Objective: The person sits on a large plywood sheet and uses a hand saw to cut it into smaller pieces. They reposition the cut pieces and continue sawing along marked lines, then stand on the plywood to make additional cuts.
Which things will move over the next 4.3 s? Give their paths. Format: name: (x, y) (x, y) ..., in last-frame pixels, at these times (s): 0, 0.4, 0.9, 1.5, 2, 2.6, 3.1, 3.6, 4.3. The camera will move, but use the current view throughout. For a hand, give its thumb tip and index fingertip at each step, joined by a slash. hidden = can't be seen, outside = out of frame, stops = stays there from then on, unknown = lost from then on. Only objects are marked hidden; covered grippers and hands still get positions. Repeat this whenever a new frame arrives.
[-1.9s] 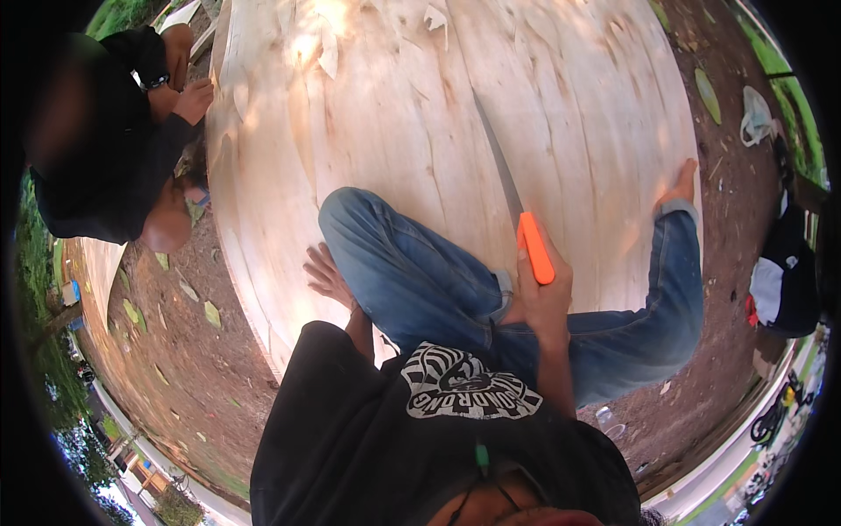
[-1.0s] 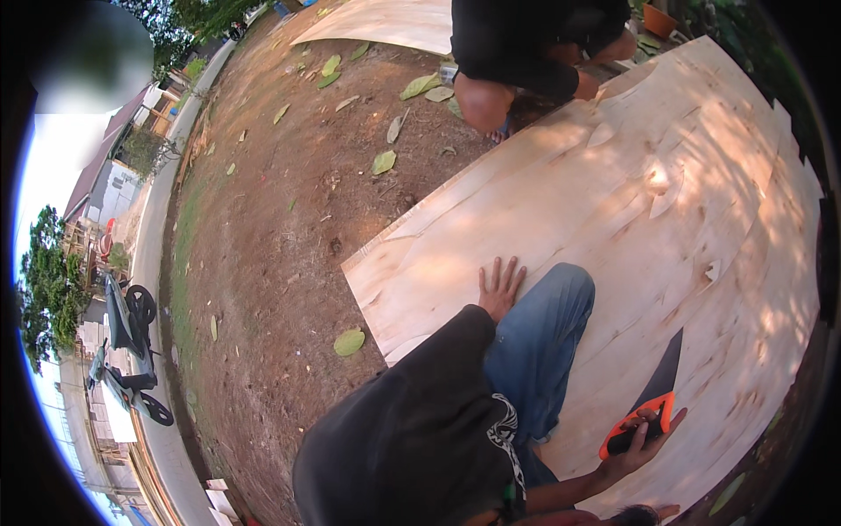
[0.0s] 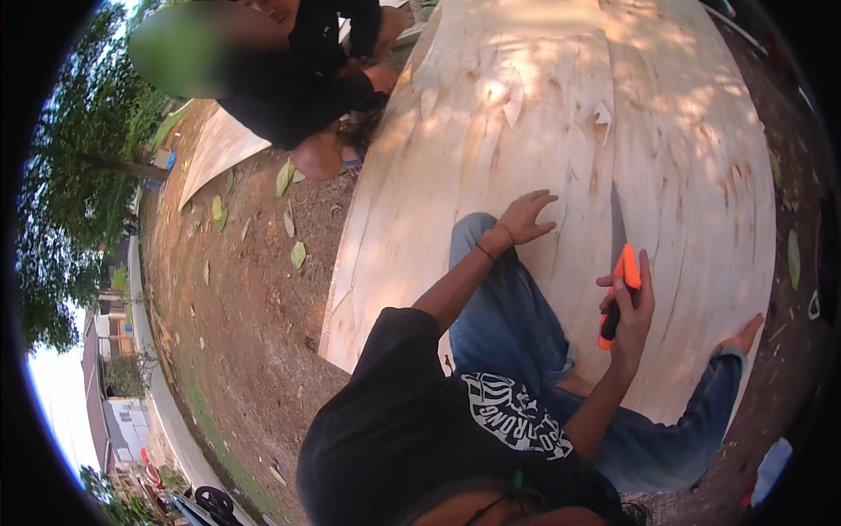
hand saw with orange handle: (623, 260) (616, 280) (614, 306) (613, 305) (605, 301) (607, 315) (612, 317) (626, 299) (626, 301)
right hand: (619, 280)/(643, 251) (597, 307)/(619, 282) (598, 338)/(618, 311) (593, 339)/(615, 312) (580, 337)/(614, 309) (585, 349)/(610, 320) (593, 351)/(618, 324) (623, 328)/(653, 296) (622, 325)/(645, 292)

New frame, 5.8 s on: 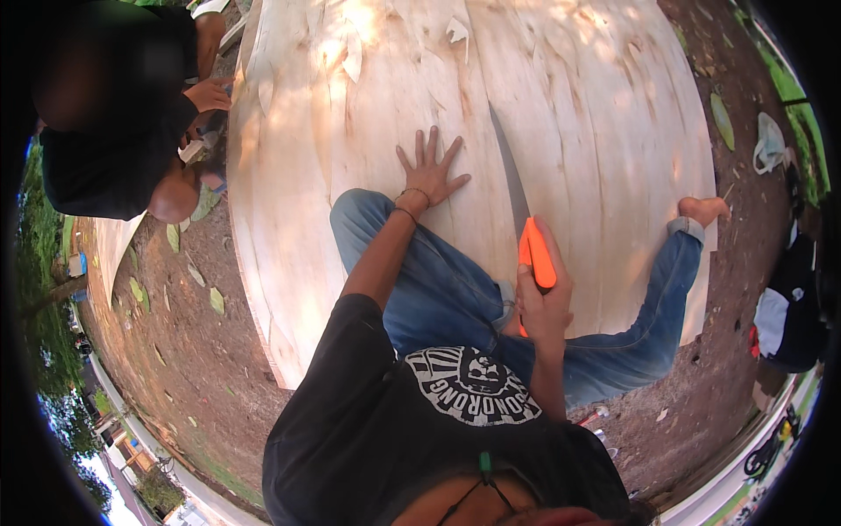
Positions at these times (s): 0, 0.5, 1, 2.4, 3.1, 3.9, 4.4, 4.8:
hand saw with orange handle: (526, 221) (517, 204) (522, 236) (521, 231) (525, 244) (524, 239) (514, 242) (527, 226)
right hand: (522, 267)/(535, 220) (515, 266)/(526, 220) (519, 280)/(533, 233) (517, 279)/(532, 229) (523, 291)/(538, 240) (517, 286)/(536, 237) (496, 283)/(516, 226) (504, 287)/(535, 206)

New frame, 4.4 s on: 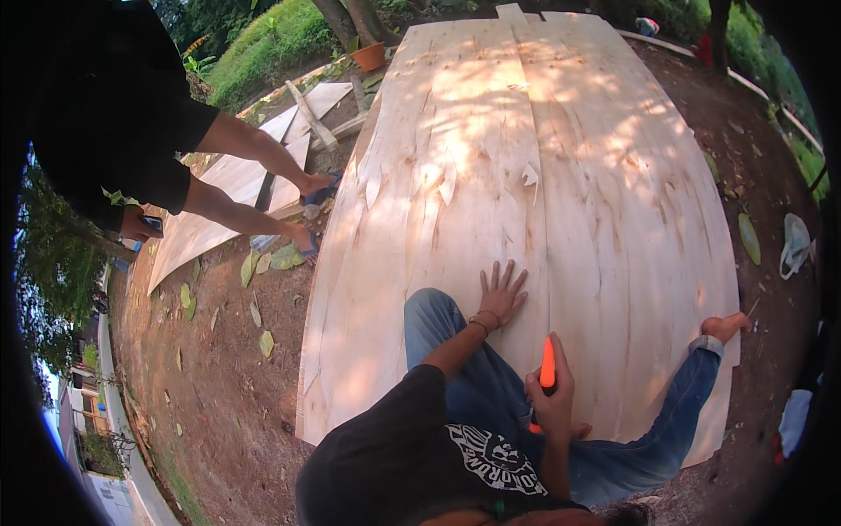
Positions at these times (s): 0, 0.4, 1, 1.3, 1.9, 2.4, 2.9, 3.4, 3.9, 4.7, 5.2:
hand saw with orange handle: (548, 348) (558, 329) (563, 309) (558, 320) (546, 342) (545, 347) (553, 345) (544, 348) (553, 349) stops
right hand: (529, 379)/(552, 337) (535, 375)/(567, 316) (549, 351)/(574, 295) (545, 354)/(570, 307) (526, 379)/(559, 340) (525, 376)/(555, 344) (544, 371)/(564, 337) (534, 371)/(559, 342) (540, 384)/(573, 354) (545, 389)/(562, 363) (540, 388)/(554, 361)

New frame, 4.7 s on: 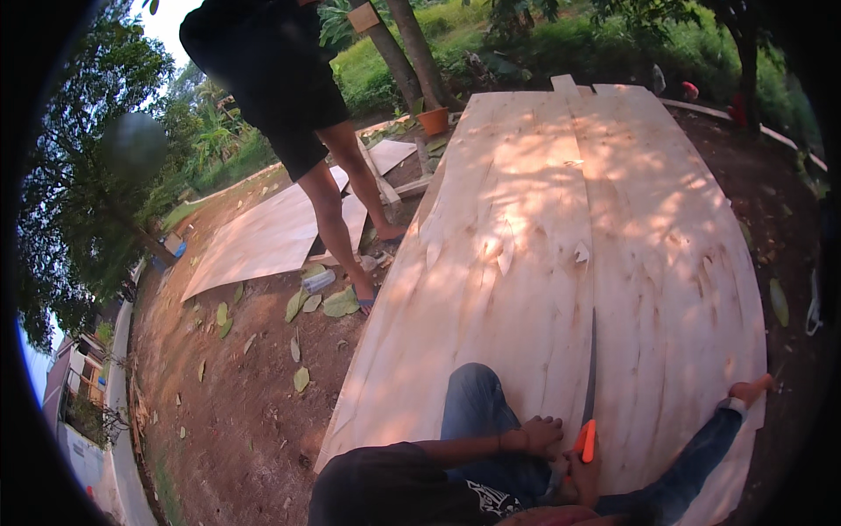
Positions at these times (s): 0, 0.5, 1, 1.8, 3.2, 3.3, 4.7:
hand saw with orange handle: (589, 418) (586, 416) (594, 403) (589, 423) (590, 412) (588, 420) (569, 448)
left hand: (547, 461)/(560, 435) (544, 479)/(542, 470) (544, 487)/(532, 478) (562, 410)/(560, 355) (561, 420)/(558, 364) unknown
right hand: (574, 456)/(592, 432) (569, 454)/(585, 429) (578, 437)/(604, 411) (576, 459)/(598, 429) (575, 454)/(592, 423) (575, 461)/(593, 429) (546, 482)/(577, 452)

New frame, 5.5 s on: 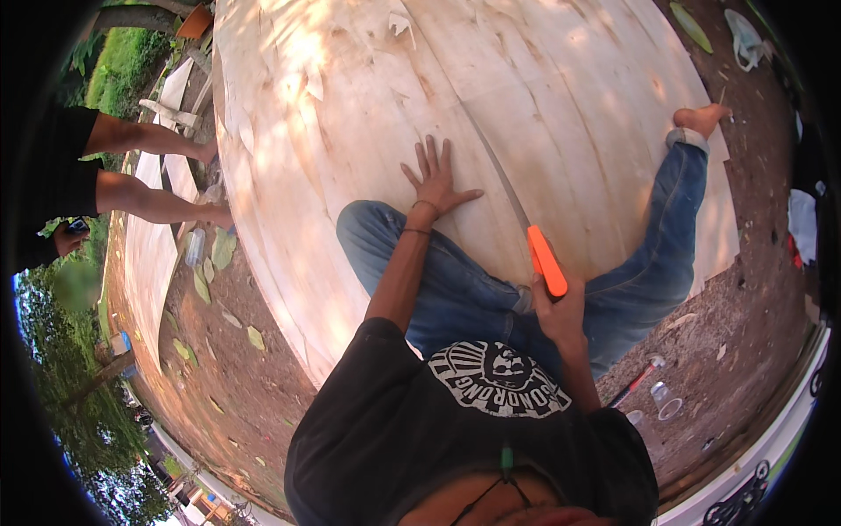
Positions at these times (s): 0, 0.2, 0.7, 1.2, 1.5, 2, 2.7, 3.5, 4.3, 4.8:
hand saw with orange handle: (531, 227) (527, 226) (527, 232) (533, 239) (526, 228) (518, 228) (524, 225) (520, 210) (524, 214) (515, 215)
right hand: (535, 278)/(537, 252) (533, 272)/(532, 259) (532, 283)/(536, 247) (538, 282)/(538, 280) (532, 274)/(532, 266) (523, 276)/(524, 251) (529, 271)/(532, 249) (530, 258)/(532, 253) (528, 269)/(533, 222) (521, 267)/(528, 214)

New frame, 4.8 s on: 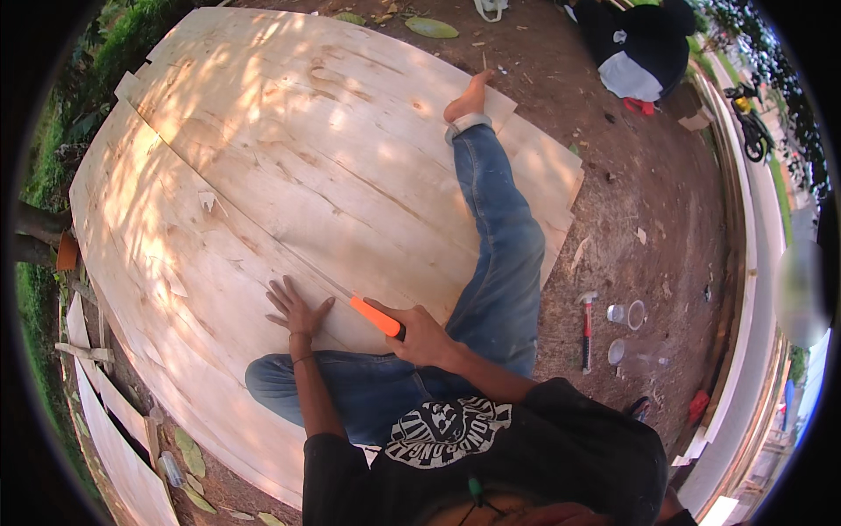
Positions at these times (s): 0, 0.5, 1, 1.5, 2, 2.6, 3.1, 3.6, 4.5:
hand saw with orange handle: (355, 301) (346, 308) (333, 304) (332, 297) (334, 294) (332, 290) (339, 288) (331, 298) (322, 297)
right hand: (389, 335)/(363, 294) (377, 344)/(353, 299) (365, 351)/(347, 300) (368, 342)/(348, 292) (369, 336)/(348, 293) (370, 327)/(347, 287) (375, 324)/(354, 284) (367, 336)/(347, 290) (352, 342)/(337, 292)

